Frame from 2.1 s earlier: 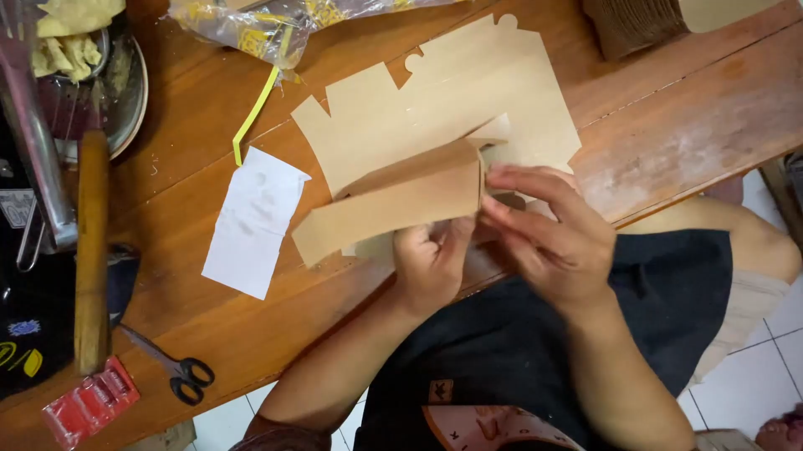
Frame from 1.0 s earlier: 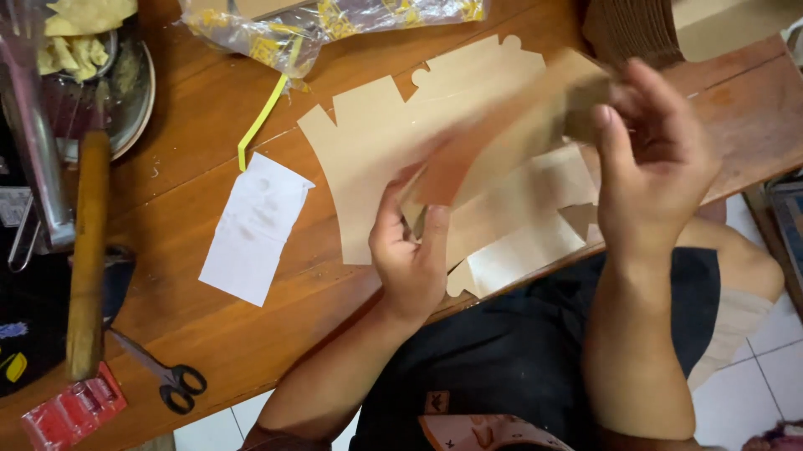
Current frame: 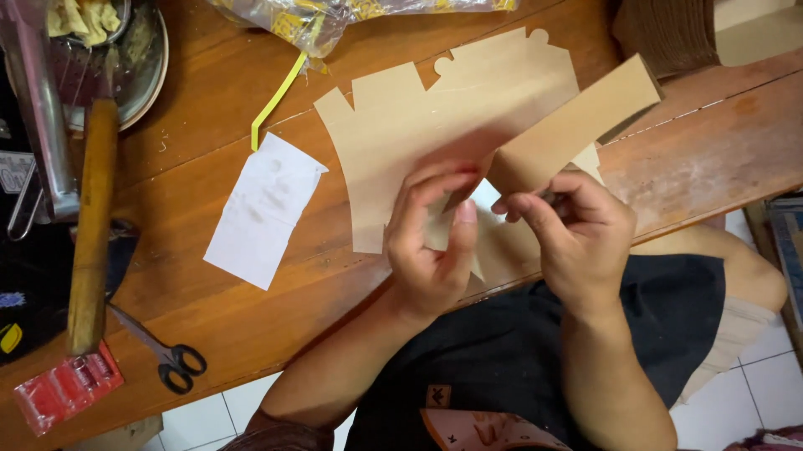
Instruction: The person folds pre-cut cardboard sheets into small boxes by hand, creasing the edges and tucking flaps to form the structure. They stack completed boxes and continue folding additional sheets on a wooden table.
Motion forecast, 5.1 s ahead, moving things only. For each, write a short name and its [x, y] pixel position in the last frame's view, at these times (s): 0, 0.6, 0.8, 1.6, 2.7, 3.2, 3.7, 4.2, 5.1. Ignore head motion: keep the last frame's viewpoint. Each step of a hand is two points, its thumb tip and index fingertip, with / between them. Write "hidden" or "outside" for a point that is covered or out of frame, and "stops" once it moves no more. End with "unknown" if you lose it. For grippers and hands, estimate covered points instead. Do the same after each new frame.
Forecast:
left hand: [461, 202]/[468, 178] [493, 216]/[491, 206] [496, 218]/[494, 206] [502, 209]/[501, 201] [505, 202]/[491, 174] [503, 210]/[496, 172] [493, 219]/[485, 160] [482, 220]/[464, 155] [454, 205]/[439, 139]
right hand: [515, 192]/[530, 204] [509, 219]/[541, 225] [513, 221]/[548, 229] [523, 200]/[547, 201] [509, 195]/[506, 197] [496, 215]/[496, 205] [492, 215]/[491, 215] [490, 213]/[479, 216] [476, 205]/[464, 200]

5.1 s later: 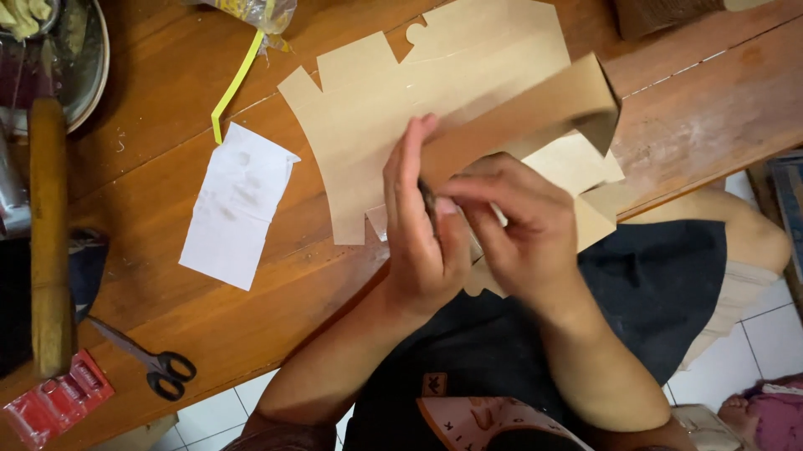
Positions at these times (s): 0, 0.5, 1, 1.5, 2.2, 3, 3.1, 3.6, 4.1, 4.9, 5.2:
brown cardboard clamshell box: [527, 144] [521, 222] [533, 211] [501, 183] [457, 90] [509, 121] [542, 107] [518, 97] [486, 128] [502, 143] [506, 148]
left hand: [433, 193]/[411, 121] [416, 178]/[392, 122] [432, 174]/[411, 107] [405, 142]/[378, 101] [468, 183]/[479, 144] [535, 230]/[500, 245] [529, 215]/[502, 229] [499, 187]/[498, 179] [473, 177]/[478, 179] [489, 187]/[491, 199] [503, 201]/[506, 171]
right hand: [458, 191]/[445, 186] [633, 223]/[680, 161] [649, 181]/[668, 92] [715, 155]/[695, 71] [583, 147]/[587, 112] [563, 120]/[557, 142] [589, 88]/[595, 146] [517, 155]/[536, 54] [518, 163]/[487, 144] [552, 187]/[519, 173] [564, 197]/[527, 190]

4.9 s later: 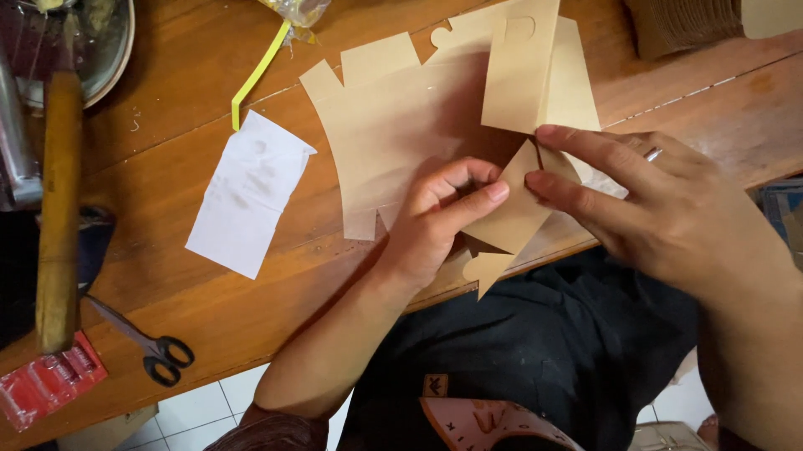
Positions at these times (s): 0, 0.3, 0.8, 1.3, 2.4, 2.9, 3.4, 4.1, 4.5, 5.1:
brown cardboard clamshell box: [521, 144] [524, 149] [500, 140] [462, 139] [470, 141] [429, 187] [647, 245] [669, 267] [630, 251] [655, 251]
left hand: [504, 186]/[506, 198] [517, 200]/[520, 173] [506, 191]/[520, 177] [520, 200]/[526, 179] [529, 215]/[535, 197] [534, 243]/[531, 225] [558, 249]/[568, 218] [690, 191]/[658, 202] [605, 210]/[598, 191] [698, 272]/[698, 252]
right hand: [565, 190]/[536, 174] [577, 200]/[543, 191] [540, 217]/[530, 185] [539, 203]/[563, 198] [555, 203]/[568, 185] [585, 206]/[559, 182] [733, 219]/[700, 179] [721, 266]/[749, 184] [744, 279]/[713, 214] [707, 250]/[732, 244]

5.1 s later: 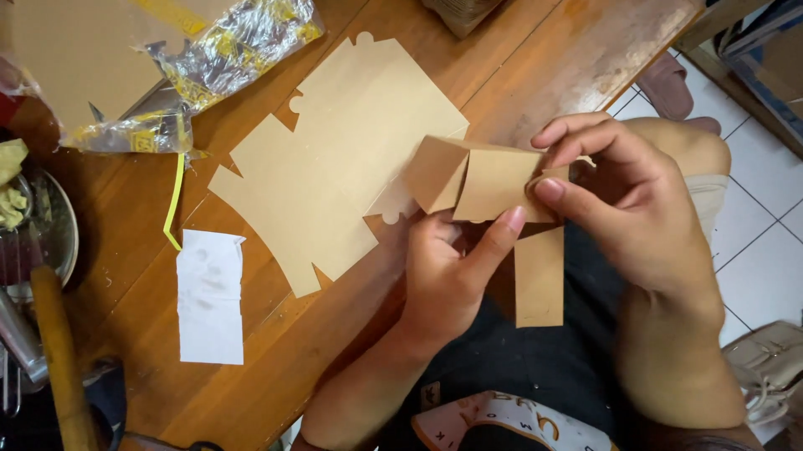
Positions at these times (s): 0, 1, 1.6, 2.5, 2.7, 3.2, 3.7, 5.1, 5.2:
brown cardboard clamshell box: [496, 207] [504, 202] [458, 174] [422, 136] [421, 136] [408, 136] [415, 141] [466, 134] [496, 186]
left hand: [519, 214]/[525, 193] [515, 209]/[517, 188] [498, 195]/[489, 190] [472, 185]/[471, 166] [470, 187]/[465, 176] [464, 187]/[462, 182] [477, 186]/[475, 167] [439, 221]/[455, 230] [421, 220]/[431, 233]
right hand: [545, 185]/[557, 171] [543, 170]/[541, 156] [550, 174]/[535, 148] [502, 169]/[513, 117] [498, 155]/[497, 123] [491, 165]/[502, 130] [503, 155]/[523, 121] [600, 76]/[592, 101] [577, 83]/[564, 92]

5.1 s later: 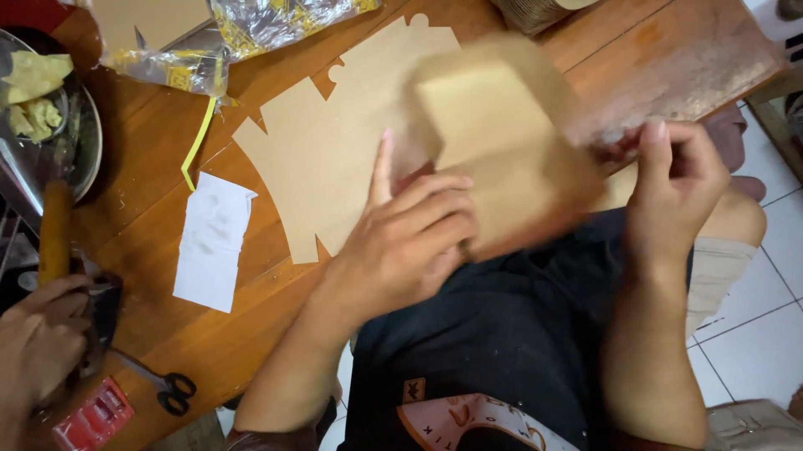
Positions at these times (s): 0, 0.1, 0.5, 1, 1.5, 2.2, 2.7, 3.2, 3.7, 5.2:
brown cardboard clamshell box: [502, 150] [517, 207] [497, 205] [500, 201] [496, 200] [494, 194] [493, 198] [509, 197] [540, 158] [594, 96]
left hand: [452, 230]/[465, 244] [434, 224]/[441, 239] [429, 179]/[431, 149] [442, 164]/[458, 124] [450, 181]/[465, 142] [440, 156]/[458, 103] [454, 145]/[470, 91] [478, 141]/[466, 108] [484, 195]/[485, 165] [530, 130]/[507, 96]
right hand: [656, 121]/[640, 144] [629, 122]/[613, 127] [582, 140]/[584, 125] [549, 154]/[546, 125] [531, 159]/[528, 132] [539, 147]/[525, 103] [527, 143]/[514, 91] [558, 160]/[579, 95] [605, 200]/[597, 165] [642, 110]/[664, 72]

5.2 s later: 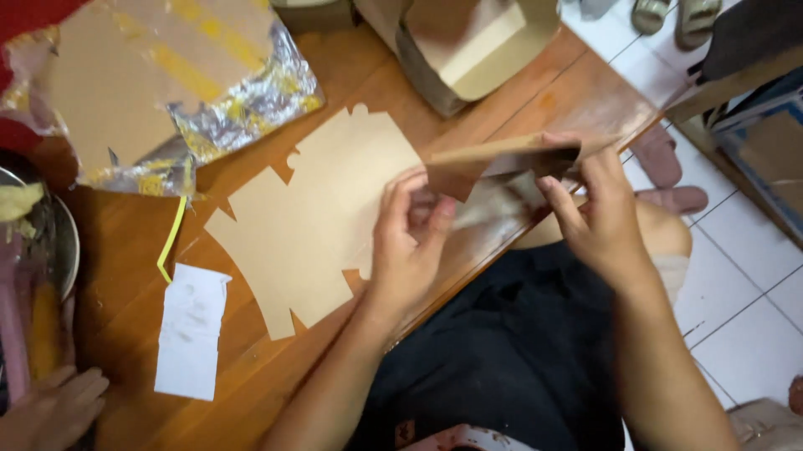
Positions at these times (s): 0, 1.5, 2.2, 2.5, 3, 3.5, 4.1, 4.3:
brown cardboard clamshell box: [499, 169] outside outside [489, 2] [486, 38] [481, 33] [494, 31] outside
stack of nested cardboard boxes: [464, 44] outside outside outside outside outside outside outside
left hand: [452, 205]/[431, 177] [439, 51]/[387, 6] [453, 46]/[380, 29] [432, 56]/[371, 20] [410, 48]/[384, 18] [412, 48]/[390, 16] [453, 85]/[409, 62] [419, 49]/[387, 31]
right hand: [541, 174]/[551, 143] outside outside [531, 12]/[536, 3] [522, 38]/[538, 33] [529, 35]/[538, 26] [540, 67]/[548, 42] [495, 48]/[515, 34]

